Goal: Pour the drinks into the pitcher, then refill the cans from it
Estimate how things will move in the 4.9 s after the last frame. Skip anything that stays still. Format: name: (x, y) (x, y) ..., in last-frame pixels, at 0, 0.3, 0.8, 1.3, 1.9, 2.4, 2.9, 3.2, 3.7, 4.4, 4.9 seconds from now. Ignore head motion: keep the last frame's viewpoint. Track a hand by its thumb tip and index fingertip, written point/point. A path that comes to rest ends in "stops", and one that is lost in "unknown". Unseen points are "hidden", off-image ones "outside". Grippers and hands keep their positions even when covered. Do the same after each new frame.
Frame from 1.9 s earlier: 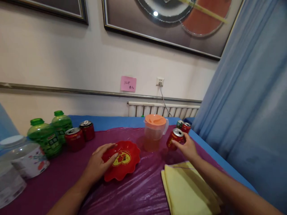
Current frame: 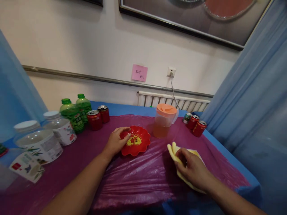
red drink can: (95, 120) (95, 120) (95, 120) (95, 120) (96, 121) (97, 122) (100, 115) (131, 125) (137, 127) (133, 132) (130, 128)
left hand: (131, 134)/(130, 129) (129, 134)/(128, 128) (117, 127)/(117, 124) (103, 122)/(104, 121) (101, 117)/(97, 109) (100, 117)/(97, 113) (105, 114)/(99, 108) (134, 124)/(130, 116) (131, 125)/(133, 118) (130, 137)/(135, 126) (132, 133)/(130, 126)
right hand: (177, 161)/(177, 161) (130, 189)/(132, 183) outside/(104, 198) outside/(103, 200) outside/(93, 202) unknown

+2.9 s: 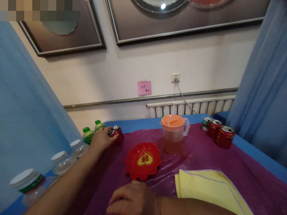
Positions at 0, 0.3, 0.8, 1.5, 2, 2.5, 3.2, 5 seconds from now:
red drink can: (113, 136) (134, 147) (140, 148) (135, 154) (135, 148) (138, 148) (138, 151) (141, 158)
clear pitcher with orange lid: (173, 134) (173, 134) (173, 134) (173, 134) (173, 134) (173, 134) (171, 136) (169, 148)
left hand: (117, 134)/(112, 129) (139, 144)/(135, 136) (134, 148)/(139, 137) (134, 161)/(141, 145) (139, 154)/(138, 144) (141, 154)/(139, 144) (143, 159)/(141, 145) (147, 169)/(147, 152)
right hand: outside (134, 164)/(142, 141) (138, 156)/(146, 138) (138, 161)/(140, 142) (181, 118)/(182, 105) (188, 120)/(184, 123) (180, 118)/(185, 125) (168, 129)/(177, 134)

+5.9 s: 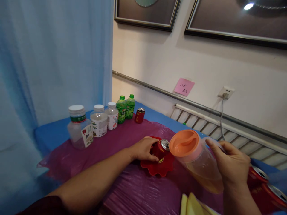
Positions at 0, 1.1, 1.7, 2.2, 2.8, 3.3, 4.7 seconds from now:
clear pitcher with orange lid: (198, 159) (197, 159) (196, 159) (196, 159) (196, 160) (196, 162) (196, 165)

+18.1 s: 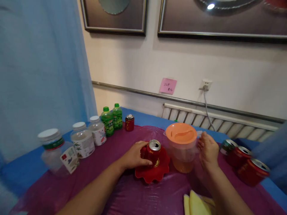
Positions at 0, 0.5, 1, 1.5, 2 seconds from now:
red drink can: (153, 153) (153, 150) (151, 149) (149, 146) (150, 145)
clear pitcher with orange lid: (182, 147) (192, 146) stops
left hand: (153, 166)/(153, 148) (154, 162)/(154, 144) (154, 159)/(153, 142) (153, 154)/(151, 139) (154, 154)/(151, 140)
right hand: (203, 133)/(203, 141) (218, 133)/(207, 142) (221, 135)/(205, 141) (221, 137)/(214, 142) (165, 154)/(167, 151)

